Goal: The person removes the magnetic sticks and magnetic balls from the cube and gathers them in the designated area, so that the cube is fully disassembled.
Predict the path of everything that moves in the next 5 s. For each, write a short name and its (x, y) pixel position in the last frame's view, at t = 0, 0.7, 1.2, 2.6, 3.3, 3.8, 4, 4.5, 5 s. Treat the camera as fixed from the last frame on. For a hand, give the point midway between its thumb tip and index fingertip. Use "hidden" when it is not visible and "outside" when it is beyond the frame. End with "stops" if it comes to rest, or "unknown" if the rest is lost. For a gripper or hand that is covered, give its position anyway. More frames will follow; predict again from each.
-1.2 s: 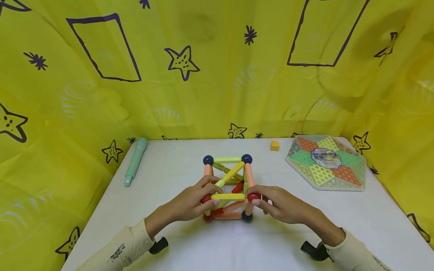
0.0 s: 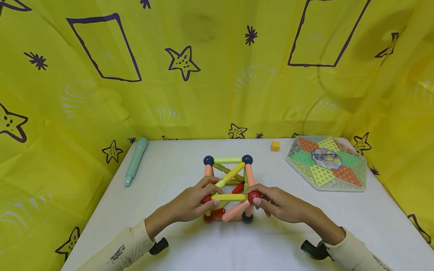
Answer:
red magnetic ball: (254, 197) (254, 198) (257, 198) (272, 179) (265, 175) stops
pink magnetic stick: (235, 212) (238, 215) (242, 217) hidden hidden hidden hidden hidden (284, 207)
right hand: (254, 200) (252, 201) (256, 198) (274, 181) (267, 177) (266, 176) (266, 176) (279, 175) (276, 201)

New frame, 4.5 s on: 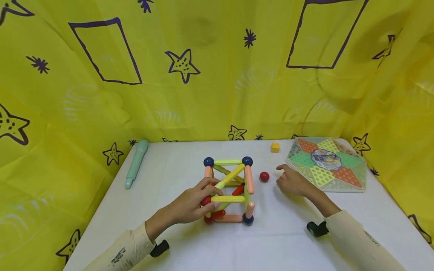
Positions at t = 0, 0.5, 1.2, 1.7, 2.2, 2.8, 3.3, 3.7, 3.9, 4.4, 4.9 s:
pink magnetic stick: hidden (284, 208) (272, 211) (268, 216) (265, 222) (264, 226) (264, 227) stops
right hand: (279, 176) (276, 202) (273, 208) (268, 213) (266, 222) (266, 226) (266, 224) (258, 214) (252, 218) (253, 220) (256, 214)

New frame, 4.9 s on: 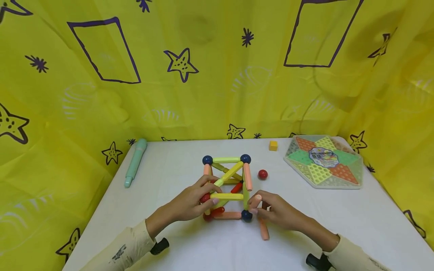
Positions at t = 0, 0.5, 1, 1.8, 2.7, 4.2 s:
pink magnetic stick: (255, 202) (278, 210) (270, 223) (266, 227) stops
right hand: (255, 211) (276, 204) (270, 218) (262, 222) (266, 204) (256, 196)

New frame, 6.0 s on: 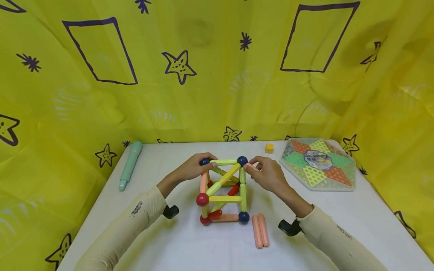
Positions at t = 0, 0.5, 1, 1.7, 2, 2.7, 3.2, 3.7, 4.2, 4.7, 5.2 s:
pink magnetic stick: (253, 169) (256, 171) (280, 195) (274, 227) (272, 229) stops
yellow magnetic stick: (225, 199) (225, 199) (225, 199) (225, 199) (225, 199) (225, 199) (224, 198) (224, 199) (224, 199) (242, 198) (276, 213)
right hand: (250, 166) (250, 167) (271, 185) (269, 217) (266, 219) (242, 196) (218, 202) (214, 203) (214, 204) (236, 194) (268, 207)

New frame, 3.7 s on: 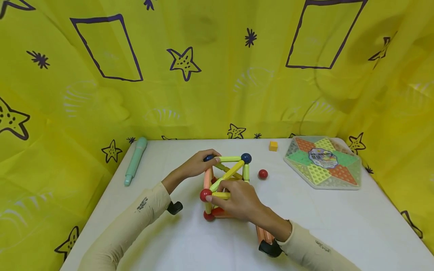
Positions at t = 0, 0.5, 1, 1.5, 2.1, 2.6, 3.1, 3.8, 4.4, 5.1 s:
yellow magnetic stick: (227, 196) (228, 195) (245, 195) (280, 210) (283, 219) (279, 225) (277, 222) stops
short red magnetic stick: (218, 212) (218, 212) (218, 212) (218, 212) (218, 212) (218, 212) (218, 212) (218, 210) (217, 209) (227, 211)
right hand: (217, 199) (218, 200) (240, 191) (271, 204) (280, 219) (276, 220) (269, 213) (218, 212) (213, 214) (222, 216)

